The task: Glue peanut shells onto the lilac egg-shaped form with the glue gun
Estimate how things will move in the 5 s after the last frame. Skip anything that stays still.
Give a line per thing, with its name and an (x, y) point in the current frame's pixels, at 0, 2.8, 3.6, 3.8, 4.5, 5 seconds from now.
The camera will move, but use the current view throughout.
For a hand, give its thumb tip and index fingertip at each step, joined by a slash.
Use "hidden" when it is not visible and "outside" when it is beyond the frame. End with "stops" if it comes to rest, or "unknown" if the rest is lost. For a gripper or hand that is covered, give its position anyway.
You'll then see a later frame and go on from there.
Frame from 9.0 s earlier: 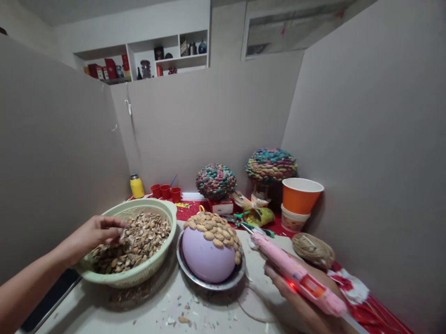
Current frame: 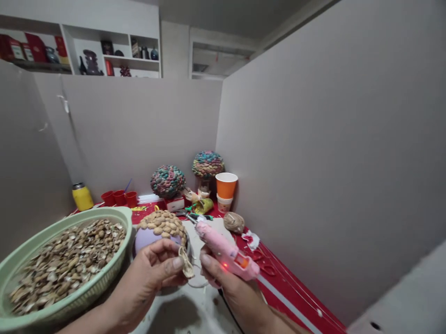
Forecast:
pink hot glue gun: (224, 250) hidden hidden (225, 255) (215, 261) (212, 260)
peanut shell half: (186, 263) hidden hidden (166, 258) (194, 272) (193, 279)
left hand: (185, 262)/(181, 255) (143, 242)/(150, 233) (148, 240)/(148, 231) (166, 255)/(165, 248) (194, 274)/(191, 267) (193, 279)/(190, 272)

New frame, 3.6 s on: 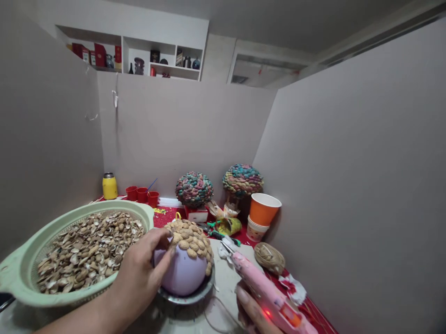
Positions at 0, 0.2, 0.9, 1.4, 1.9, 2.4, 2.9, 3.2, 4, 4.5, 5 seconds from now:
pink hot glue gun: hidden (272, 303) (262, 310) (257, 307) (263, 307) outside (266, 323) (251, 306) outside outside outside
peanut shell half: hidden (196, 283) (229, 313) (229, 324) (221, 314) (204, 313) (193, 310) (190, 280) (193, 293) stops
left hand: (173, 250)/(174, 239) (197, 279)/(194, 268) (231, 317)/(224, 304) (230, 326)/(223, 311) (222, 312)/(217, 297) (208, 321)/(198, 300) (191, 313)/(188, 303) (190, 281)/(181, 274) (192, 291)/(186, 286) stops

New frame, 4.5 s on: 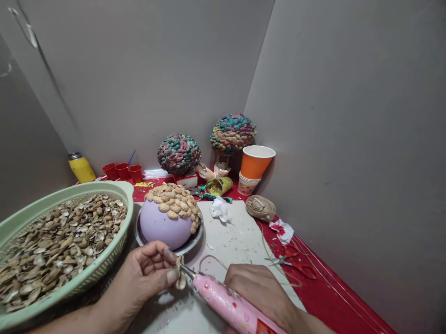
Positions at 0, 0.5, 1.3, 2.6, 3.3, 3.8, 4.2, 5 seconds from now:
peanut shell half: (180, 273) (179, 273) (181, 275) (180, 269) (178, 265) (177, 263) (176, 261) (174, 258)
left hand: (178, 271)/(173, 266) (180, 272)/(172, 266) (181, 278)/(173, 270) (178, 272)/(170, 262) (175, 267)/(168, 254) (174, 264)/(166, 251) (172, 263)/(165, 249) (170, 260)/(162, 244)
right hand: outside/(235, 318) (230, 331)/(238, 319) (218, 313)/(232, 311) (219, 313)/(239, 313) (212, 312)/(238, 313) (217, 313)/(240, 314) (213, 308)/(240, 313) (215, 308)/(240, 311)

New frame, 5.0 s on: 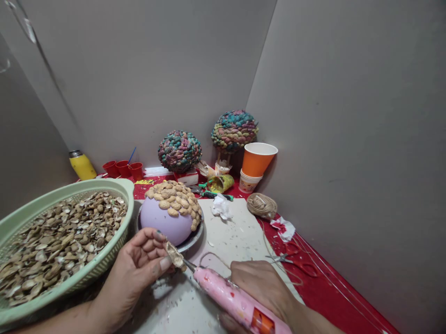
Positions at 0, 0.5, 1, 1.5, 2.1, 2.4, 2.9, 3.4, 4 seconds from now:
peanut shell half: (174, 255) (175, 257) (182, 265) (181, 264) (180, 262) (179, 262) (179, 264) (179, 264) (177, 258)
left hand: (170, 257)/(162, 241) (171, 259)/(163, 243) (181, 269)/(172, 252) (180, 268)/(168, 260) (178, 267)/(169, 260) (176, 265)/(170, 262) (175, 267)/(170, 261) (178, 269)/(169, 261) (176, 262)/(166, 254)
right hand: (215, 304)/(240, 307) (224, 317)/(233, 311) (221, 322)/(232, 311) (218, 323)/(235, 313) (217, 321)/(235, 312) (216, 319)/(235, 311) (214, 322)/(235, 312) (214, 319)/(235, 311) (210, 318)/(234, 313)

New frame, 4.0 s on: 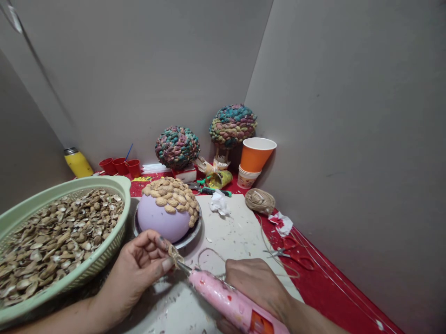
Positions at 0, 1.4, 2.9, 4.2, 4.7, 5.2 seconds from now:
pink hot glue gun: (236, 302) (236, 303) (255, 283) (250, 249) stops
peanut shell half: (174, 255) (170, 249) (172, 258) (164, 300) (136, 270) (104, 236)
left hand: (173, 260)/(163, 252) (166, 253)/(157, 245) (167, 259)/(160, 249) (162, 309)/(153, 289) unknown
right hand: (207, 314)/(231, 308) (209, 312)/(235, 309) (226, 273)/(242, 281) (199, 222)/(196, 198) (167, 229)/(155, 178) (174, 223)/(160, 180)

